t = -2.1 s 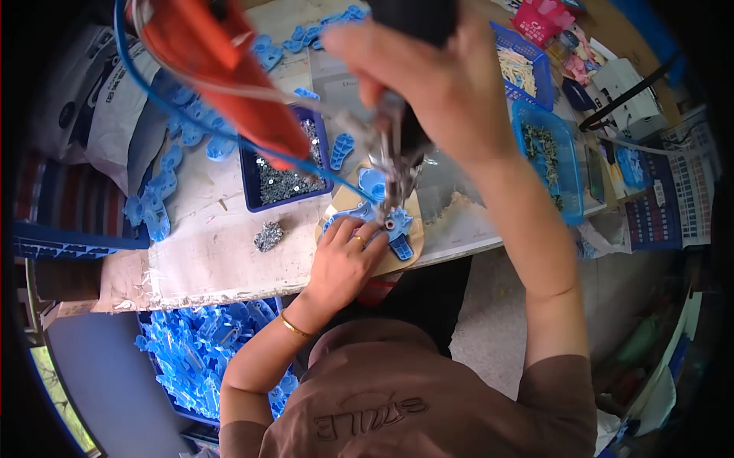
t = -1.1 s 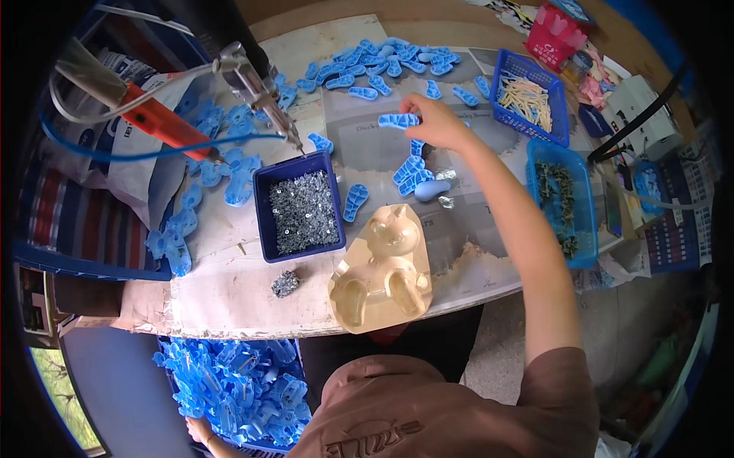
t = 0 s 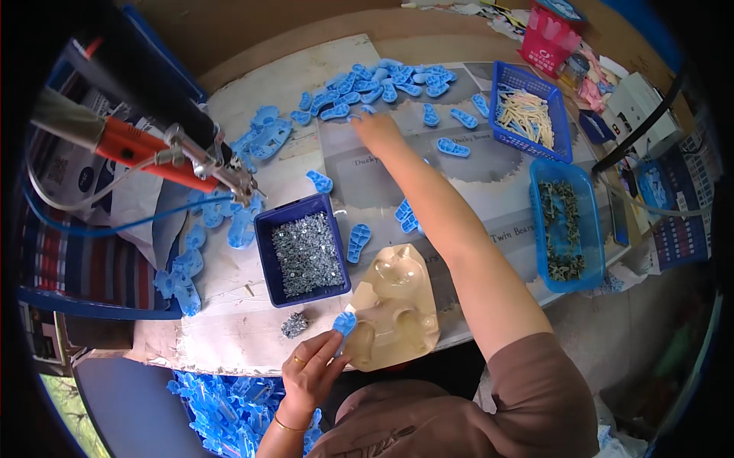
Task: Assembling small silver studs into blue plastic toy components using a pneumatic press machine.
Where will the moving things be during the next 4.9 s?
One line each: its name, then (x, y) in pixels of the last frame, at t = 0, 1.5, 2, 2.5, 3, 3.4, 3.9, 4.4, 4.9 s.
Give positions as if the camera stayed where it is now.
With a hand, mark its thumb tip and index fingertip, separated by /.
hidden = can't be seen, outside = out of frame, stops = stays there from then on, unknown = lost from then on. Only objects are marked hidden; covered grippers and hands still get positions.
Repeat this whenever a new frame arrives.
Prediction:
blue toy animal body shell: (239, 223) (289, 318) (383, 310) (384, 309) (394, 308) (393, 300) stops
small blue toy leg: (344, 324) (353, 353) (353, 353) hidden hidden hidden hidden hidden hidden
small blue toy leg: (362, 112) (415, 339) stops
thin plastic link rod with ring end: hidden hidden hidden hidden hidden hidden (533, 134) (400, 308) (404, 321)
left hand: (346, 358)/(338, 337) (281, 360)/(273, 352) (369, 350)/(356, 318) (364, 352)/(359, 317) (363, 352)/(363, 324) (373, 346)/(374, 319) (404, 338)/(408, 312) (389, 299)/(406, 300) (400, 315)/(418, 313)
right hand: (360, 131)/(355, 122) (386, 323)/(380, 315) (399, 342)/(379, 336) (409, 306)/(400, 295) (518, 127)/(515, 124) (515, 121)/(515, 118) (534, 139)/(524, 126) (557, 236)/(555, 227) (570, 228)/(571, 218)

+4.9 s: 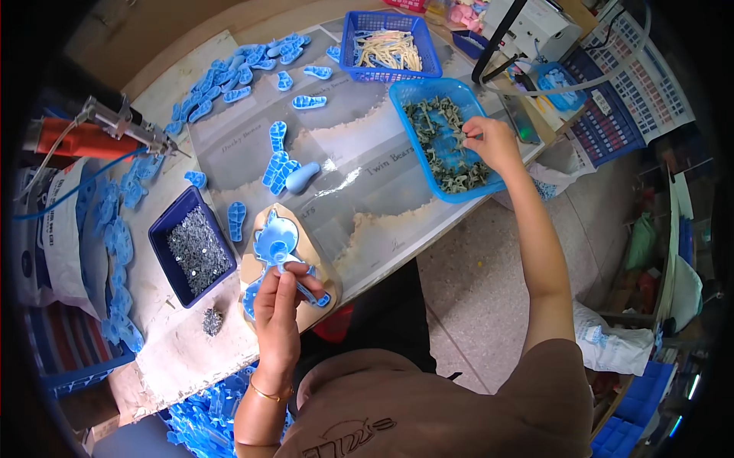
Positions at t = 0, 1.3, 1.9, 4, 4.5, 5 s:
orange electric screwdriver: (80, 140) (80, 140) (80, 140) (80, 140) (80, 140) (95, 140)
blue toy animal body shell: (271, 258) (271, 258) (271, 258) (262, 290) (204, 330) (204, 330)
thin plastic link rod with ring end: (292, 281) (309, 262) (318, 267) (277, 284) hidden hidden
small metal spring: (463, 136) (318, 258) (326, 261) hidden hidden hidden
left hand: (284, 275)/(306, 268) (303, 265)/(310, 265) (310, 274)/(309, 274) (275, 297)/(267, 293) (209, 279)/(196, 267) (194, 268)/(193, 267)
right hand: (466, 141)/(465, 132) (328, 253)/(308, 243) (330, 254)/(321, 249) (285, 277)/(276, 272) (139, 244)/(98, 230) (97, 145)/(82, 110)

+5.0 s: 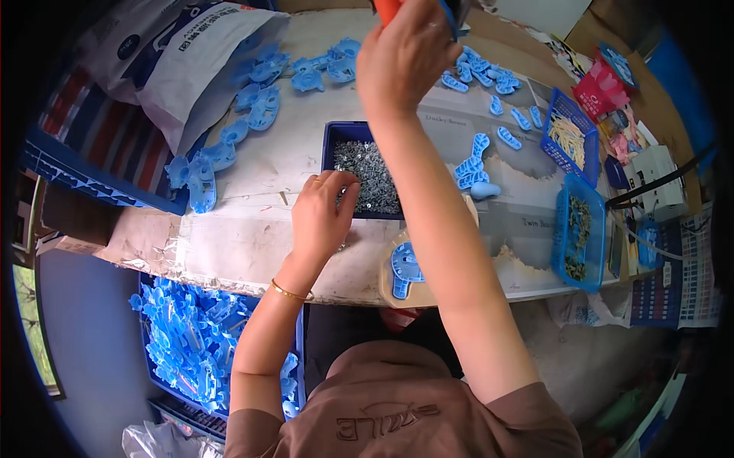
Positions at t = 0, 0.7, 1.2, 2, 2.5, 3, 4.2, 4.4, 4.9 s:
black pneumatic screwdriver with blue hose: (411, 32) (411, 32) (411, 32) (411, 32) (411, 32) (411, 32) (411, 32) (411, 32) (517, 158)
orange electric screwdriver: (392, 11) (435, 77) (430, 106) (452, 133) (443, 150) (437, 171) (344, 121) (258, 0) (258, 0)
blue toy animal body shell: (407, 259) (407, 259) (407, 259) (407, 259) (407, 259) (424, 264) (429, 263) (451, 256) (449, 253)
left hand: (356, 188)/(354, 186) (381, 196)/(378, 186) (372, 195)/(365, 192) (407, 234)/(403, 228) (377, 220)/(372, 205) (409, 273)/(399, 234) (406, 278)/(390, 240) (412, 291)/(411, 267) (428, 288)/(432, 272)
right hand: (390, 17)/outside (393, 108)/(392, 81) (383, 152)/(378, 120) (401, 163)/(395, 136) (397, 192)/(392, 166) (395, 219)/(393, 192) (422, 208)/(434, 150) (543, 17)/outside (557, 144)/(520, 65)

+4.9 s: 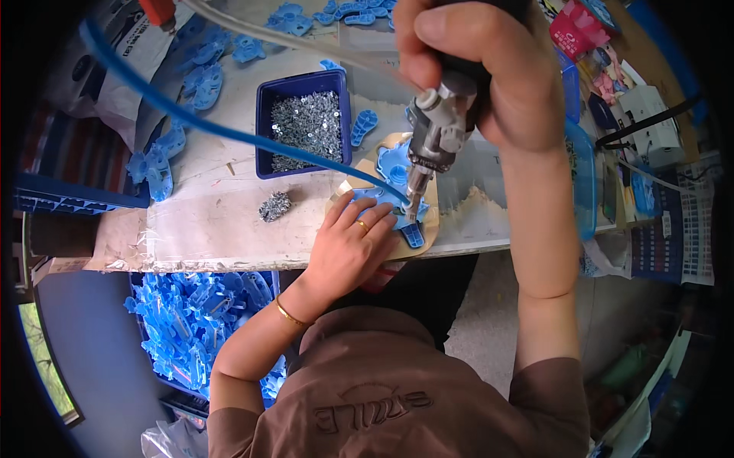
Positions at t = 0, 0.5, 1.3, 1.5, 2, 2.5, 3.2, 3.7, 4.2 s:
black pneumatic screwdriver with blue hose: (459, 74) (469, 87) outside stops
blue toy animal body shell: (390, 195) (394, 195) (149, 305) hidden hidden hidden hidden hidden hidden
small blue toy leg: (470, 72) (470, 72) (470, 72) (470, 72) (461, 77) (460, 156) (348, 194) (352, 202) (356, 209)
handful of blue toy legs: hidden hidden hidden hidden hidden (486, 14) (450, 12) (451, 68) (439, 67)
left hand: (389, 240)/(390, 222) (395, 234)/(395, 216) (141, 340)/(138, 341) (128, 358)/(127, 362) (153, 344)/(145, 341) (417, 241)/(440, 202) (347, 206)/(352, 181) (354, 225)/(357, 204) (355, 219)/(359, 196)
right hand: outside (431, 78)/(422, 31) (397, 34)/(395, 36) (390, 57)/(387, 57) (467, 81)/(470, 77) (462, 160)/(450, 142) (428, 27)/(438, 8) (439, 83)/(437, 72) (446, 36)/(451, 22)

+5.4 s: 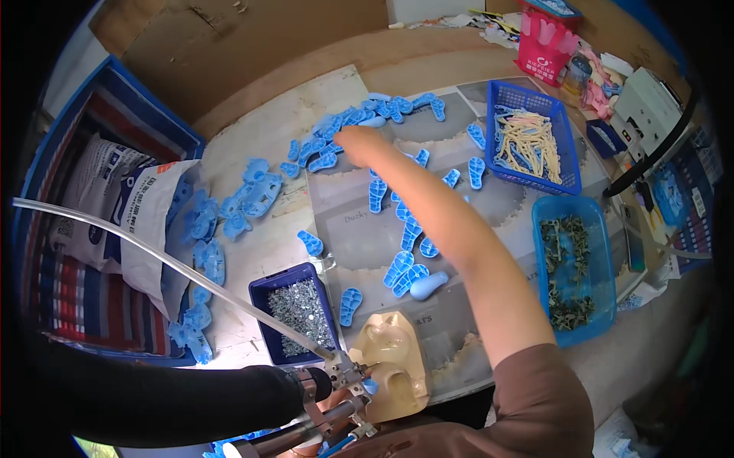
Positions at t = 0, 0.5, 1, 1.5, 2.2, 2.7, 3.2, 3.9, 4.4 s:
blue toy animal body shell: (192, 339) (192, 339) (192, 339) (192, 339) (192, 339) (190, 338) (332, 417) (376, 374) (383, 366)
small blue toy leg: (368, 387) (363, 396) (365, 388) (364, 384) (364, 380) (359, 391) (360, 395) stops
small blue toy leg: hidden (356, 123) (397, 377) (410, 389) (412, 398) stops
left hand: (362, 398)/(359, 382) (357, 401)/(359, 390) (371, 412)/(368, 397) (373, 414)/(376, 394) (321, 391)/(321, 385) (210, 353)/(202, 348) (321, 437)/(317, 431) (367, 406)/(352, 370) (363, 406)/(356, 370)
right hand: (352, 156)/(348, 151) (361, 140)/(363, 127) (402, 374)/(385, 360) (413, 378)/(401, 367) (370, 372)/(359, 365) (368, 377)/(367, 369) (383, 397)/(374, 384) (393, 397)/(377, 386) (393, 399)/(378, 388)

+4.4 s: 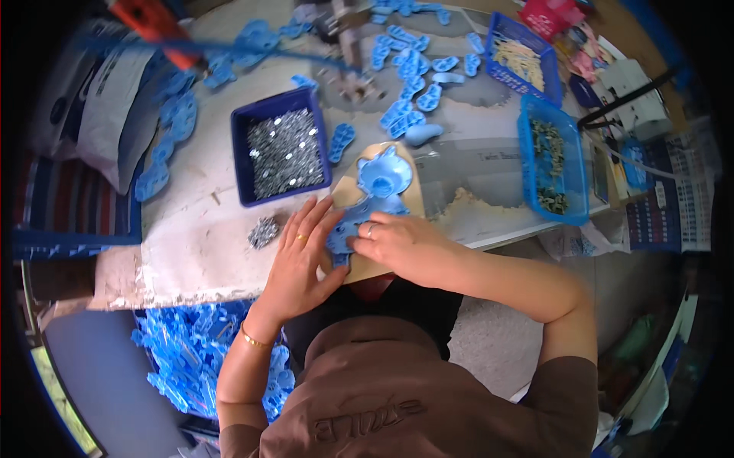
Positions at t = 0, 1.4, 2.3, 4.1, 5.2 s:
thin plastic link rod with ring end: hidden (516, 48) (403, 227) (414, 218) (365, 221)
small metal spring: hidden hidden (530, 166) (424, 216) hidden
left hand: (340, 269)/(340, 212) (365, 255)/(377, 242) (400, 234)/(405, 219) (409, 227)/(403, 224) (348, 240)/(339, 213)
right hand: (376, 258)/(358, 245) (511, 52)/(514, 46) (541, 169)/(537, 160) (427, 204)/(418, 199) (388, 219)/(389, 206)

